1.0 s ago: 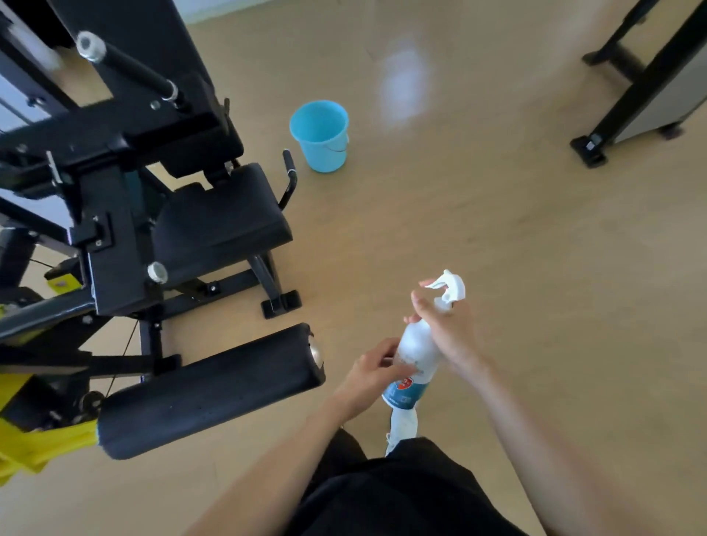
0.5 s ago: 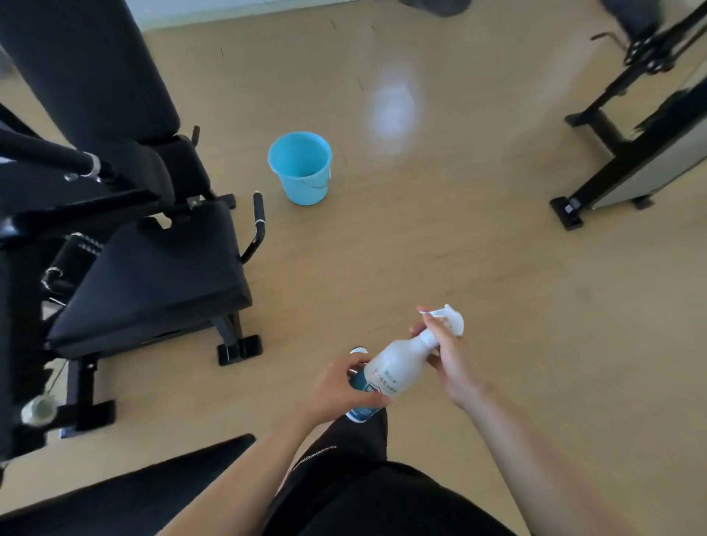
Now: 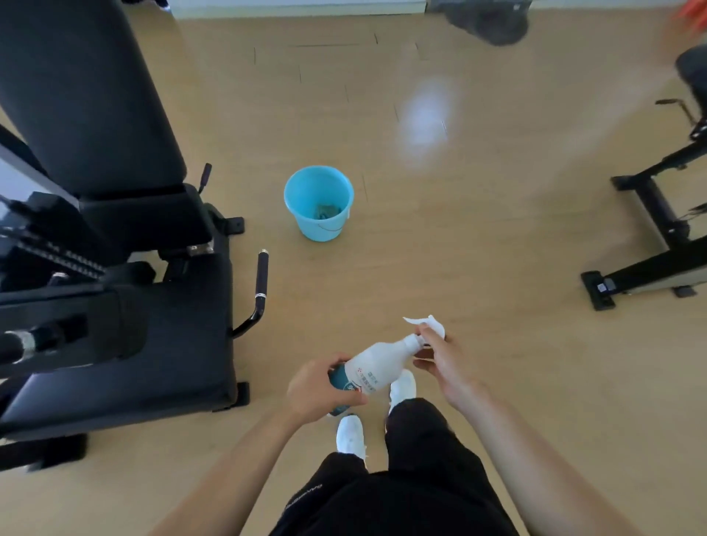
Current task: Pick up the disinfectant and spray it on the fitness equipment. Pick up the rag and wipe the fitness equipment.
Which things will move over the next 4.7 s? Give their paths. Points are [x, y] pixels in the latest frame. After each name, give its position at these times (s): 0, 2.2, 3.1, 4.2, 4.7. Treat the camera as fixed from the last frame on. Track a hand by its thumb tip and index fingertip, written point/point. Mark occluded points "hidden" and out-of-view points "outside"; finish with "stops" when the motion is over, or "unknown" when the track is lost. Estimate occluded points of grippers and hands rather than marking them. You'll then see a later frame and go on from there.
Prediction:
white spray bottle with teal label: [376, 367] [366, 231] stops
green and white rag: [327, 211] [337, 192] [327, 110] [205, 183] [228, 247]
left hand: [366, 400]/[356, 364] [338, 210]/[336, 212] [318, 141]/[317, 148] [216, 246]/[216, 237] [246, 282]/[258, 286]
right hand: [422, 328]/[413, 335] [364, 221]/[373, 217] [334, 149]/[337, 150] [232, 189]/[232, 184] [249, 250]/[246, 244]

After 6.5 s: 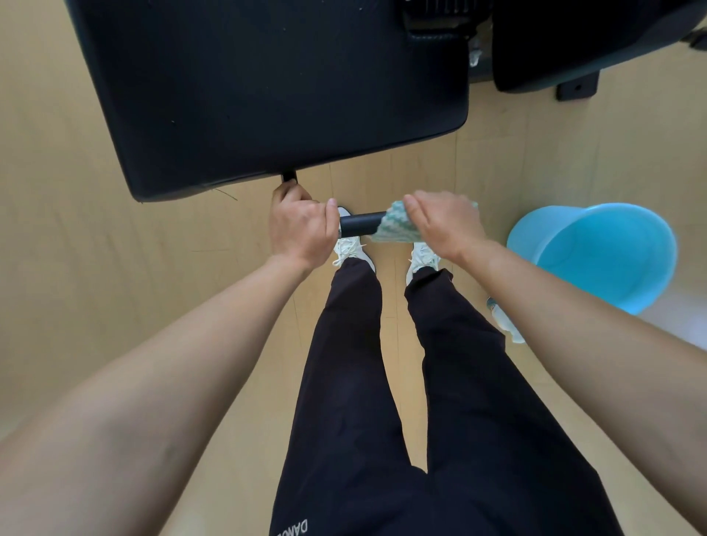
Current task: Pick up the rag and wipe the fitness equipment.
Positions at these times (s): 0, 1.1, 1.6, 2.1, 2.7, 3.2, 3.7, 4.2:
green and white rag: [398, 223] [416, 220] [408, 231] [363, 235] [368, 229] [464, 175] [374, 198] [355, 209]
right hand: [409, 195]/[421, 221] [426, 203]/[411, 212] [410, 229]/[440, 217] [371, 212]/[356, 215] [378, 205]/[368, 210] [440, 188]/[449, 170] [372, 209]/[369, 197] [358, 213]/[350, 203]

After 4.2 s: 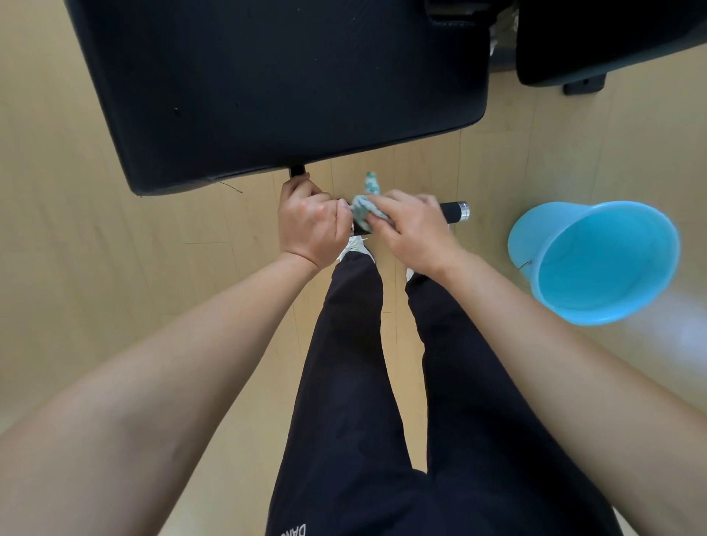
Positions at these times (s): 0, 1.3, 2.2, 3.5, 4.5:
green and white rag: [368, 206] [434, 221] outside outside outside
left hand: [331, 195]/[329, 220] [387, 230]/[395, 226] outside outside outside
right hand: [371, 210]/[362, 199] [443, 228]/[430, 218] outside outside outside

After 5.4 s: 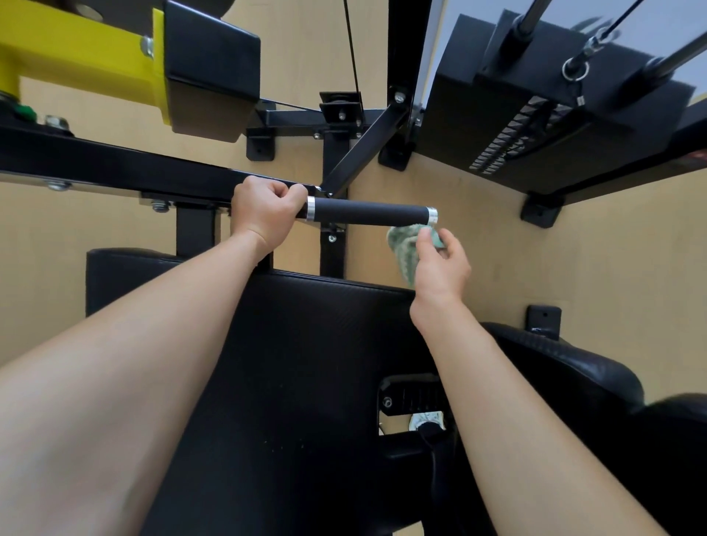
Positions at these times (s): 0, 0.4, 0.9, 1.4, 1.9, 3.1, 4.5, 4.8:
green and white rag: [408, 248] [356, 233] [353, 230] [358, 229] [366, 228] [342, 191] [444, 341] [421, 509]
left hand: [297, 188]/[296, 214] [297, 190]/[296, 215] [297, 190]/[294, 215] [296, 189]/[294, 215] [297, 189]/[296, 215] [296, 191]/[291, 217] [332, 294]/[321, 263] outside/[379, 533]
right hand: [424, 233]/[437, 231] [366, 231]/[361, 226] [361, 222]/[356, 224] [370, 212]/[355, 219] [378, 207]/[369, 212] [320, 211]/[319, 196] [455, 346]/[441, 307] outside/[427, 463]

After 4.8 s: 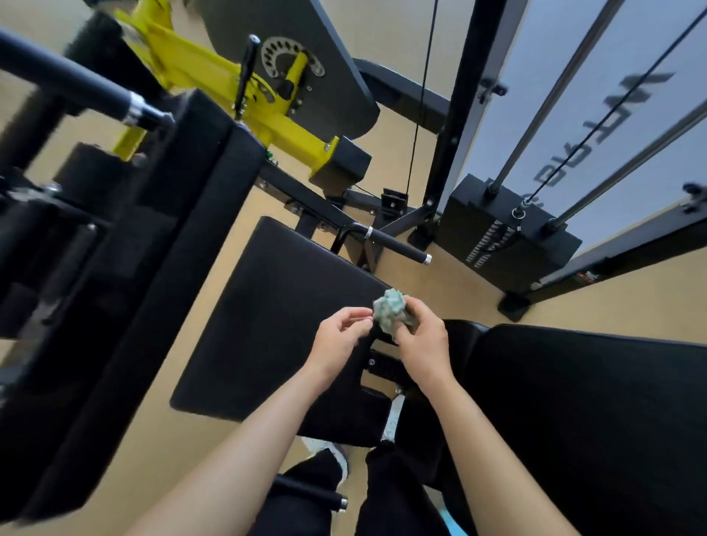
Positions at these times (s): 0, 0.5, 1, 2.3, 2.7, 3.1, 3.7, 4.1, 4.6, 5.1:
green and white rag: [390, 311] [274, 449] outside outside outside outside outside outside outside outside
left hand: [368, 323]/[374, 312] [249, 453]/[255, 465] outside outside outside outside outside outside outside outside
right hand: [397, 323]/[397, 296] [289, 475]/[280, 437] outside outside outside outside outside outside outside outside

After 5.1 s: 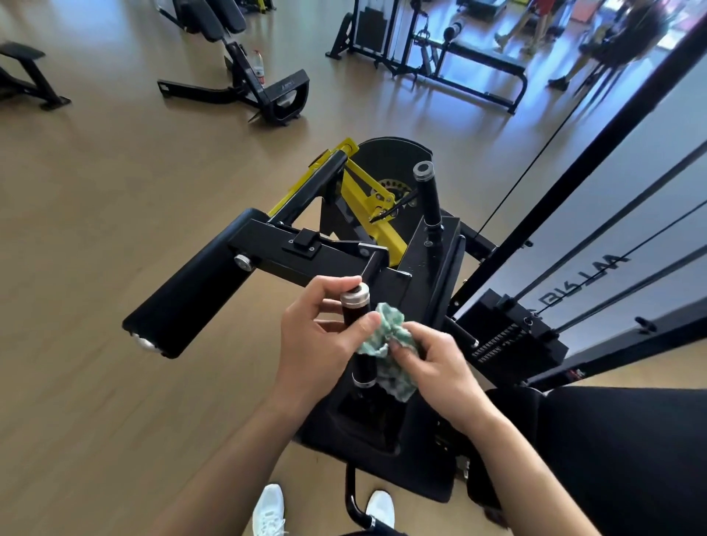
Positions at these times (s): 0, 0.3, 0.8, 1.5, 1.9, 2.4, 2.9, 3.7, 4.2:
green and white rag: [390, 345] [372, 301] [380, 306] [439, 323] [461, 202] [425, 232] [422, 239] [434, 232] [426, 202]
left hand: [376, 313]/[361, 286] [356, 289]/[361, 283] [356, 286]/[361, 284] [342, 266]/[361, 284] [415, 198]/[428, 163] [408, 209]/[425, 214] [411, 204]/[428, 201] [437, 231]/[427, 219] [410, 178]/[408, 168]
right hand: [389, 340]/[382, 345] [364, 306]/[355, 284] [392, 300]/[366, 290] [434, 317]/[429, 300] [481, 196]/[480, 177] [442, 226]/[435, 207] [432, 217]/[430, 201] [444, 211]/[432, 210] [439, 210]/[437, 193]

